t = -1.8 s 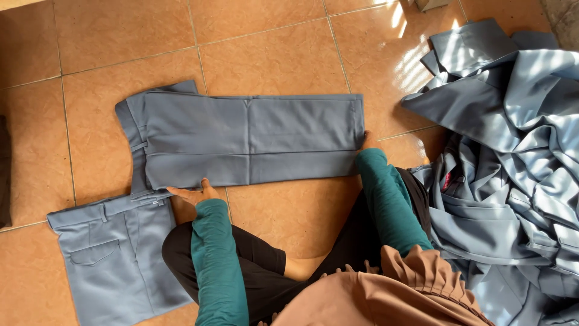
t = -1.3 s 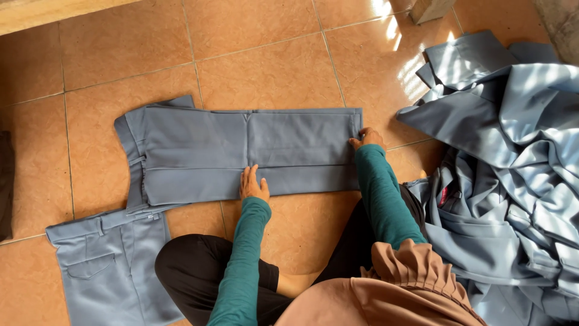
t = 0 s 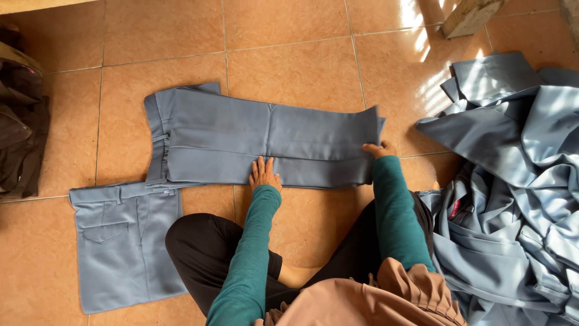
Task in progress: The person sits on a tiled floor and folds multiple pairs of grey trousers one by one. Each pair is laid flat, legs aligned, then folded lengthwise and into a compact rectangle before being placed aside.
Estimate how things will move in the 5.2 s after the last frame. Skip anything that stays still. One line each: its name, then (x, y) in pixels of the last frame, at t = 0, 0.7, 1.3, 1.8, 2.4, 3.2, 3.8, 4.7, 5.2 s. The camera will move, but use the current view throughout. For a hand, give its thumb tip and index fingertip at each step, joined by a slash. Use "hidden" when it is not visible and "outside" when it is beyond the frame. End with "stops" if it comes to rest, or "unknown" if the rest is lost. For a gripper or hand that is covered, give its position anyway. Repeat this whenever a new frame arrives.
grey trousers: (264, 145) (278, 136) (270, 138) (267, 139) (281, 165) (300, 162) (299, 165) (299, 168) (285, 170)
left hand: (277, 176)/(272, 160) (368, 161)/(368, 154) (280, 160)/(270, 149) (285, 188)/(275, 164) (334, 213)/(328, 215) (262, 189)/(243, 181) (264, 185)/(265, 184) (275, 196)/(264, 206) (248, 190)/(235, 185)
right hand: (363, 149)/(371, 145) (401, 106)/(418, 82) (373, 143)/(384, 132) (378, 148)/(384, 149) (292, 145)/(291, 132) (312, 205)/(320, 177) (296, 213)/(300, 185) (343, 172)/(348, 176) (340, 149)/(353, 147)

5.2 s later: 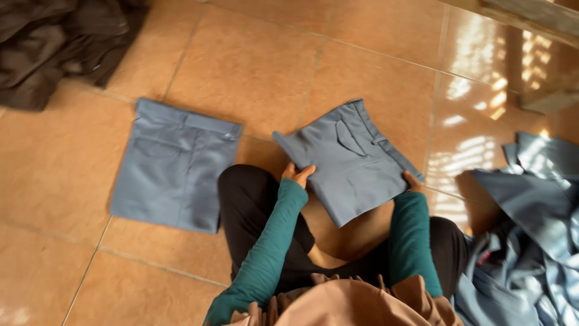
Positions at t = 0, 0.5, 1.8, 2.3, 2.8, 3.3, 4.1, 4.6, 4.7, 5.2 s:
grey trousers: (348, 163) (188, 145) (152, 205) (147, 189) stops
grey trousers: hidden hidden hidden hidden hidden hidden outside outside outside (578, 266)
left hand: (314, 167)/(297, 159) (144, 184)/(122, 181) (129, 250)/(115, 267) (199, 170)/(176, 158) (243, 150)/(223, 134) (336, 153)/(325, 133) outside outside (578, 322)/(553, 311) (453, 211)/(458, 202)
right hand: (398, 166)/(406, 169) (267, 92)/(277, 84) (217, 167)/(218, 155) (201, 163)/(200, 141) (248, 144)/(255, 125) (346, 153)/(358, 138) outside outside outside (481, 250)/(489, 238)

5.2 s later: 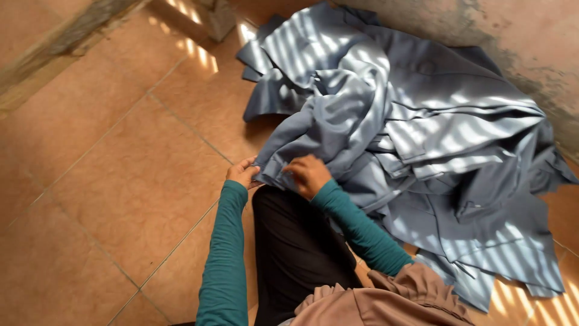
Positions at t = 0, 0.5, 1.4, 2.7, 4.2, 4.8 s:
grey trousers: (330, 113) (316, 109) (218, 156) (149, 208) (96, 290) (94, 304)
left hand: (260, 169)/(258, 156) (252, 159)/(247, 149) (100, 283)/(98, 267) outside outside outside
right hand: (290, 178)/(281, 168) (256, 151)/(263, 144) (243, 186)/(243, 185) (180, 232)/(186, 230) (196, 195)/(183, 193) (212, 258)/(206, 247)

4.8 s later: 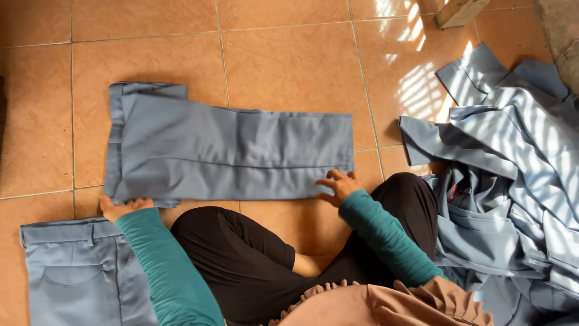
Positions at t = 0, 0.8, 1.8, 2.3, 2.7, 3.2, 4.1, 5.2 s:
grey trousers: (231, 151) (229, 153) (234, 150) (281, 146) (253, 145) (244, 145) (275, 150) (301, 149)
left hand: (102, 191)/(118, 195) (243, 172)/(234, 156) (256, 172)/(247, 155) (362, 163)/(359, 146) (249, 154)/(262, 154) (256, 172)/(244, 156) (333, 218)/(326, 211) (258, 180)/(245, 168)
right hand: (320, 192)/(320, 179) (332, 165)/(344, 163) (346, 152)/(350, 150) (450, 105)/(453, 93) (301, 145)/(303, 130) (354, 155)/(365, 148) (287, 145)/(297, 110) (328, 175)/(327, 153)

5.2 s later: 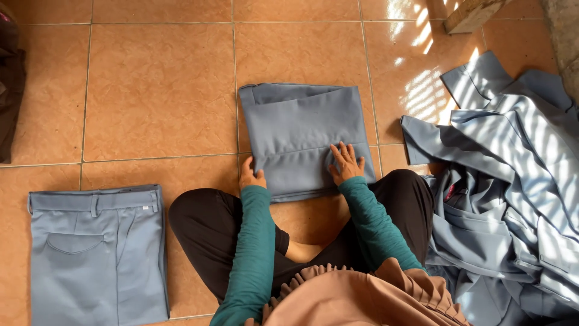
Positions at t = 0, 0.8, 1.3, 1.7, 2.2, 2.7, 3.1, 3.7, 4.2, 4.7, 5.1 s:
grey trousers: (306, 140) (309, 142) (256, 160) (290, 127) (294, 129) (281, 145) (107, 194) (100, 262) (105, 261) (109, 258) (90, 268)
left hand: (261, 168)/(249, 156) (279, 173)/(255, 170) (245, 156)/(233, 148) (317, 134)/(317, 135) (293, 170)/(274, 178) (255, 172)/(239, 161) (65, 265)/(39, 257) (128, 316)/(116, 325) (139, 313)/(125, 325) (133, 318)/outside (110, 265)/(73, 271)
right hand: (330, 167)/(331, 146) (319, 205)/(323, 167) (314, 194)/(298, 177) (306, 180)/(311, 174) (305, 178)/(311, 176) (343, 123)/(343, 125) (159, 107)/(176, 96) (137, 207)/(138, 185) (155, 195)/(158, 189) (172, 185)/(172, 180) (116, 237)/(97, 217)

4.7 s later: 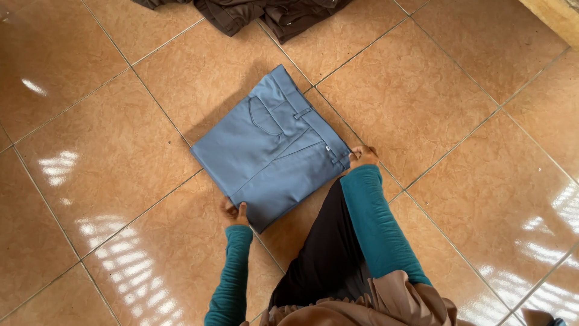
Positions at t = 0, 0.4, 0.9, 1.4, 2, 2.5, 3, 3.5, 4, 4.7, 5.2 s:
grey trousers: hidden hidden hidden hidden hidden hidden outside outside outside outside (543, 303)
left hand: (243, 198)/(224, 197) (292, 163)/(277, 143) (303, 166)/(291, 147) (359, 158)/(352, 135) (437, 195)/(437, 172) (543, 324)/(556, 305) outside outside outside (556, 265)/(547, 276) (440, 219)/(414, 206)
right hand: (351, 154)/(355, 151) (311, 151)/(316, 129) (307, 165)/(310, 146) (366, 157)/(377, 138) (443, 200)/(460, 188) outside outside outside outside outside (448, 272)/(452, 256)

